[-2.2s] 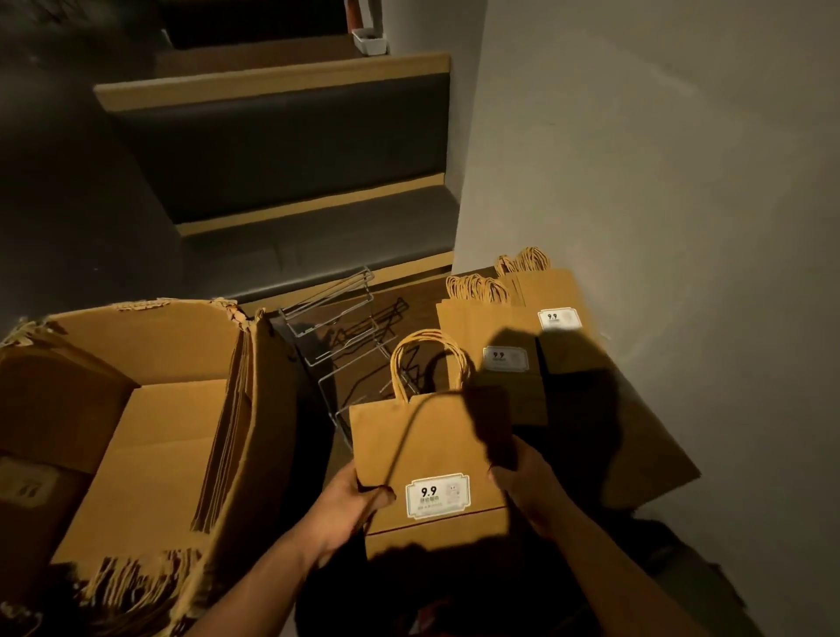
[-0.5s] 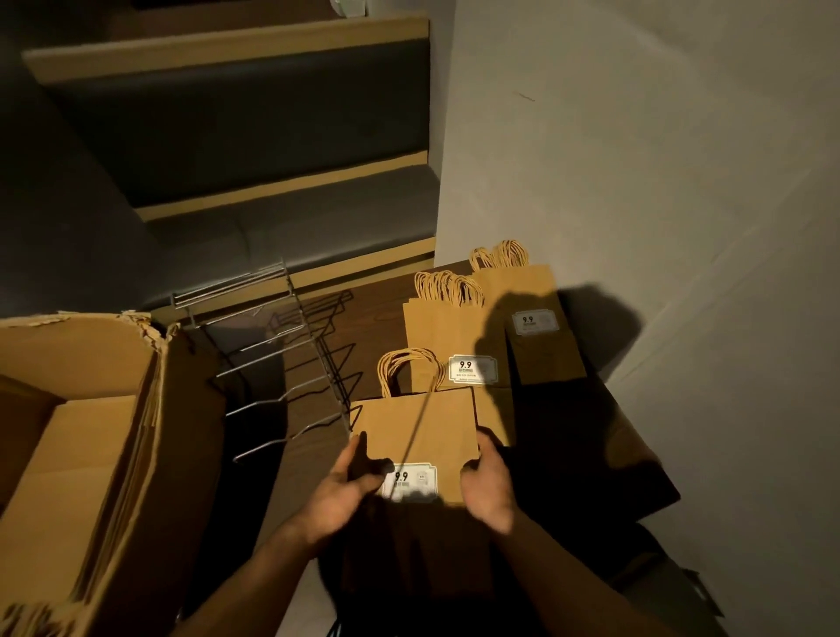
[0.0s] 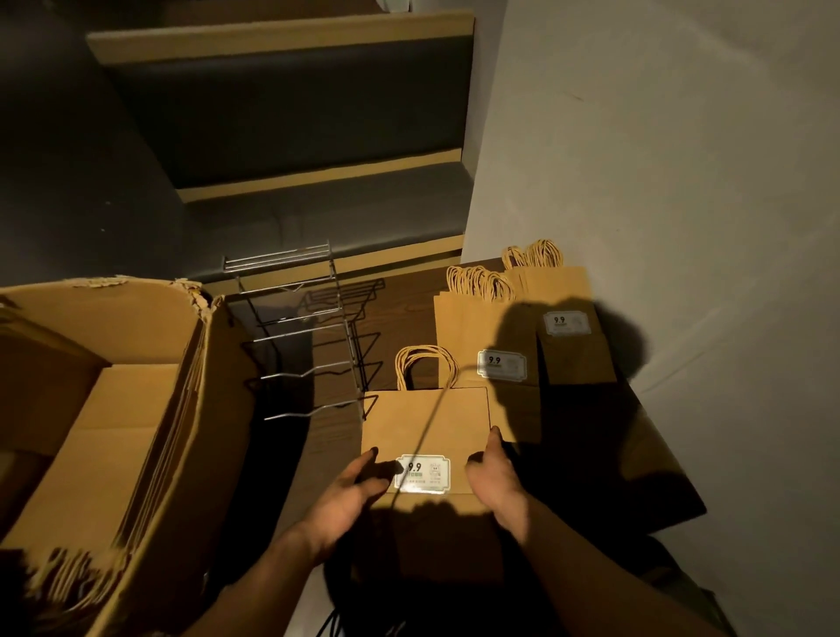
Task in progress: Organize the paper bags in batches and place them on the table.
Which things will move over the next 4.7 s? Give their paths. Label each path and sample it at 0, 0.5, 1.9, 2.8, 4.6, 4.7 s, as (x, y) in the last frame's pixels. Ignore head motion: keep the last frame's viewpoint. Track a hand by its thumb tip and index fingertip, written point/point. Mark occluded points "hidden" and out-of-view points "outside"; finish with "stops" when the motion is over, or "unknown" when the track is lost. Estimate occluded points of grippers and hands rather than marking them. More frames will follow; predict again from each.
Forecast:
batch of brown paper bags: (428, 475) (416, 483) stops
batch of brown paper bags: (98, 460) (98, 460) (99, 464) (66, 471) (96, 447) (112, 450)
left hand: (387, 488)/(383, 455) (362, 456)/(360, 421) (12, 518)/(32, 496) outside outside/(1, 463) outside/(19, 471)
right hand: (472, 464)/(492, 424) (431, 436)/(442, 404) (138, 500)/(178, 477) (148, 479)/(183, 472) (170, 477)/(194, 472) (173, 483)/(206, 470)

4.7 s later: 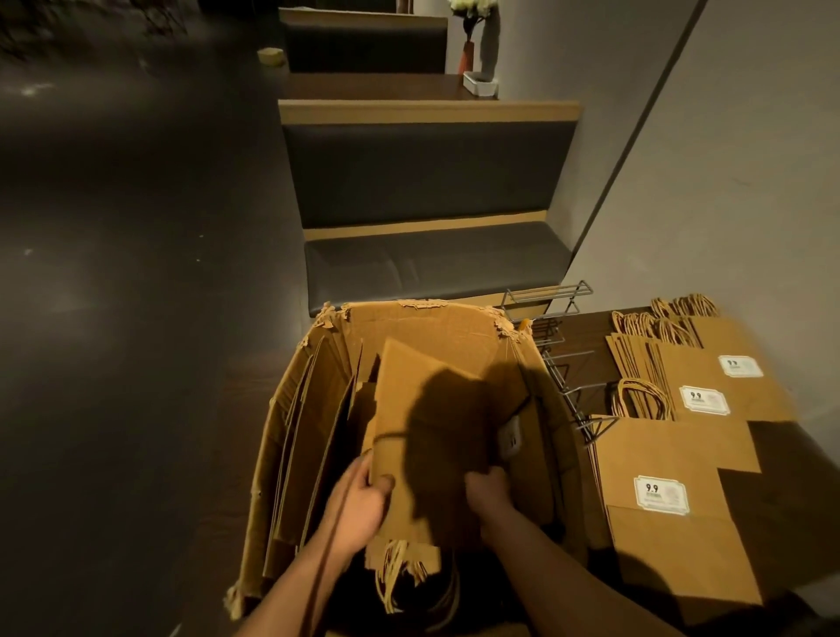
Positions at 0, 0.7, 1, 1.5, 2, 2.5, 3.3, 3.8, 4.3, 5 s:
batch of brown paper bags: (430, 447) (417, 461) (438, 448) (415, 470) (413, 461) (416, 437) (417, 414) (422, 418) (408, 433) (451, 432)
left hand: (389, 479)/(402, 455) (373, 469)/(368, 462) (418, 485)/(428, 441) (382, 486)/(370, 476) (374, 471)/(356, 436) (354, 459)/(370, 435) (334, 383)/(360, 391) (375, 444)/(371, 418) (372, 464)/(364, 442) (409, 405)/(412, 381)
right hand: (465, 482)/(474, 476) (465, 481)/(482, 471) (463, 465)/(458, 469) (469, 469)/(487, 464) (460, 477)/(475, 472) (490, 413)/(475, 419) (467, 416)/(467, 398) (465, 429)/(464, 414) (453, 448)/(451, 422) (513, 390)/(508, 388)

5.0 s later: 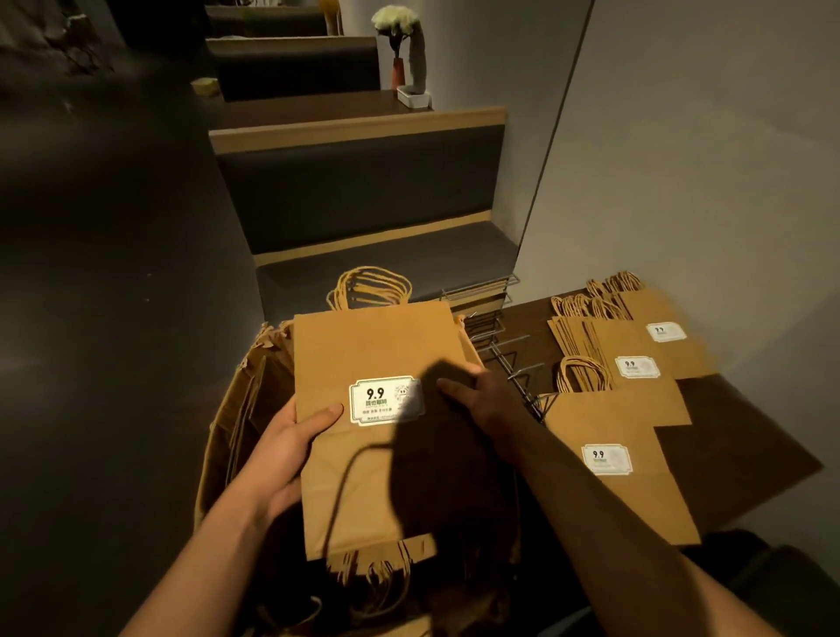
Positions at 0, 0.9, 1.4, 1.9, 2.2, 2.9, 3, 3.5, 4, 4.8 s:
batch of brown paper bags: (387, 427) (563, 392) (593, 372) (597, 381) (602, 378) (609, 367) (612, 363) (614, 380) (610, 369) (645, 351)
left hand: (342, 408)/(346, 385) (487, 364)/(491, 357) (515, 358)/(511, 350) (538, 352)/(541, 351) (546, 352)/(542, 347) (531, 355)/(543, 352) (535, 355)/(542, 347) (561, 348)/(556, 347) (534, 345)/(549, 339) (630, 380)/(623, 359)
right hand: (441, 380)/(439, 379) (617, 331)/(609, 334) (671, 299)/(658, 315) (624, 339)/(634, 349) (632, 342)/(640, 349) (675, 316)/(663, 318) (684, 311)/(671, 315) (641, 343)/(635, 348) (695, 316)/(675, 322) (689, 346)/(676, 336)

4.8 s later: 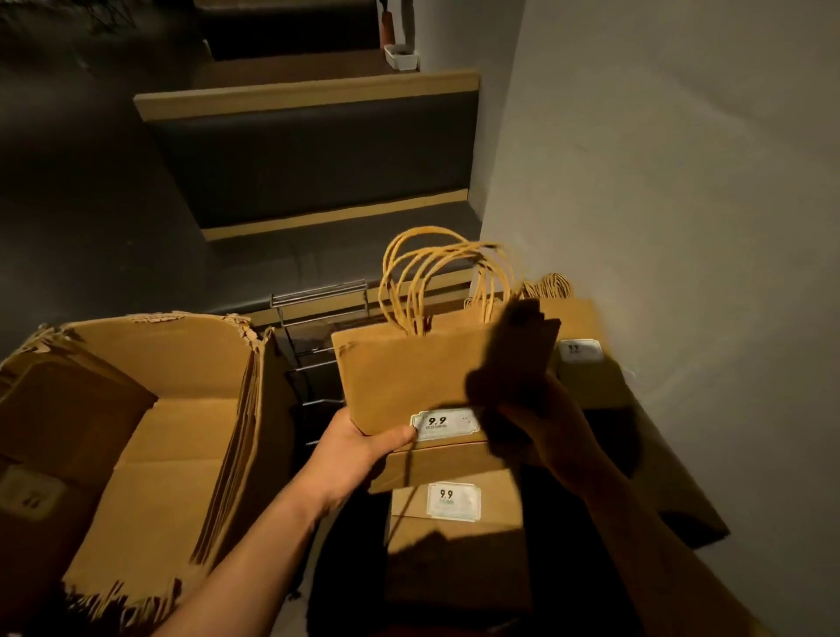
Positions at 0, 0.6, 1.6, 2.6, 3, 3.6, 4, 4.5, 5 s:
batch of brown paper bags: (444, 398) (447, 471) (442, 479) (459, 521) (466, 516) (402, 527) (384, 567) (383, 572) (427, 547)
left hand: (413, 433)/(411, 406) (411, 479)/(407, 446) (409, 485)/(405, 453) (414, 539)/(415, 525) (429, 554)/(426, 525) (371, 578)/(375, 562) (351, 599)/(332, 582) (345, 587)/(328, 591) (376, 559)/(372, 548)
right hand: (498, 396)/(496, 380) (499, 478)/(500, 460) (493, 484)/(494, 468) (501, 537)/(509, 510) (496, 553)/(503, 517) (470, 547)/(460, 521) (424, 568)/(441, 549) (437, 572)/(453, 532) (472, 575)/(491, 544)

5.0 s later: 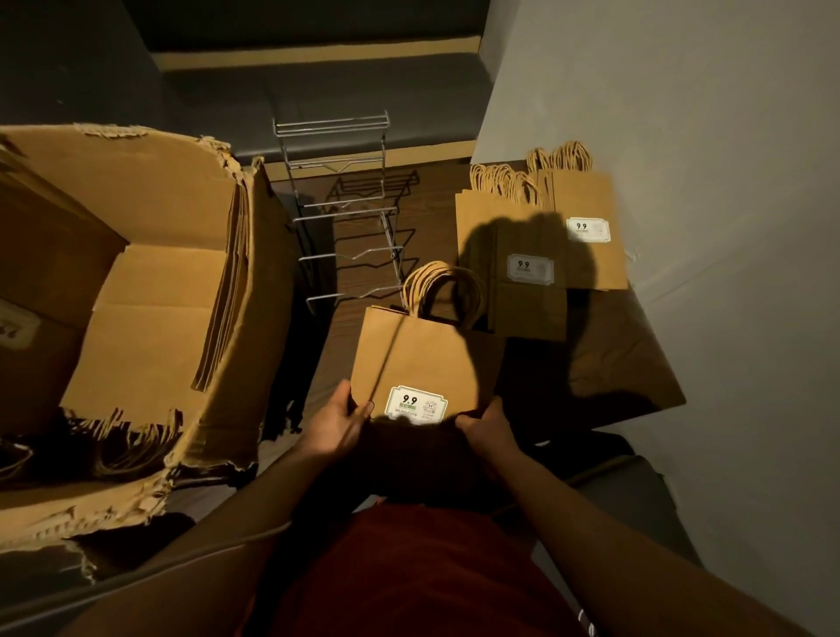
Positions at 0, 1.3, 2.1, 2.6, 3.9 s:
batch of brown paper bags: (420, 394) (365, 389) (336, 386) stops
batch of brown paper bags: (147, 335) (147, 335) (147, 335) (141, 344) (103, 311)
left hand: (372, 401)/(367, 393) (326, 387)/(302, 374) (78, 314)/(74, 289) (60, 402)/(66, 405) (88, 365)/(102, 326)
right hand: (458, 419)/(477, 397) (414, 374)/(412, 362) (119, 304)/(140, 279) (171, 386)/(191, 382) (75, 329)/(51, 347)

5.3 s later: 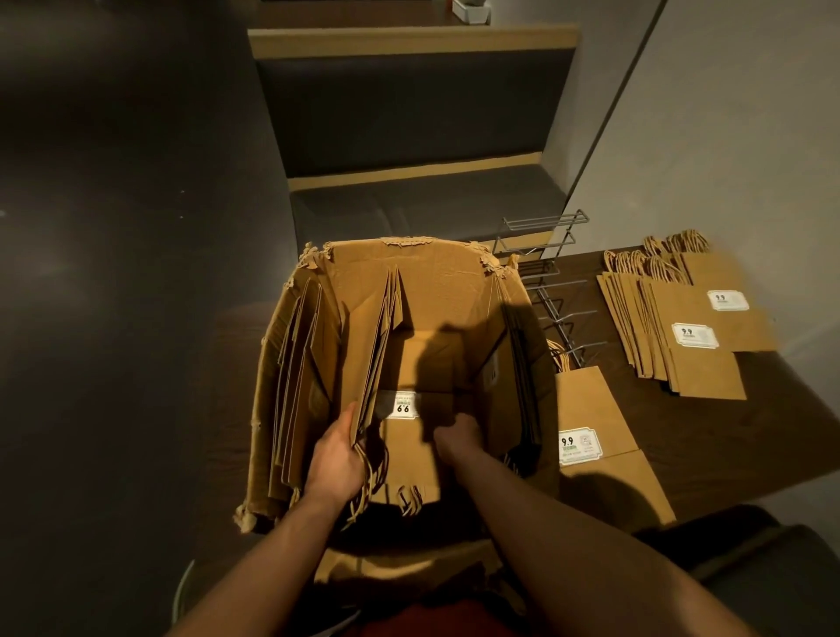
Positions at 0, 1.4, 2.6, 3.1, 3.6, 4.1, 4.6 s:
batch of brown paper bags: (371, 374) (385, 380) (448, 354) (591, 295) (628, 277) (644, 374) (665, 379)
left hand: (353, 444)/(353, 395) (358, 453)/(363, 406) (415, 367)/(420, 345) (551, 315)/(561, 311) (584, 289)/(630, 317) (642, 365)/(624, 343) (633, 368)/(631, 358)
right hand: (439, 435)/(444, 424) (442, 425)/(442, 415) (522, 326)/(529, 318) (680, 288)/(676, 277) (724, 304)/(717, 289) (716, 328)/(706, 333) (763, 324)/(751, 325)

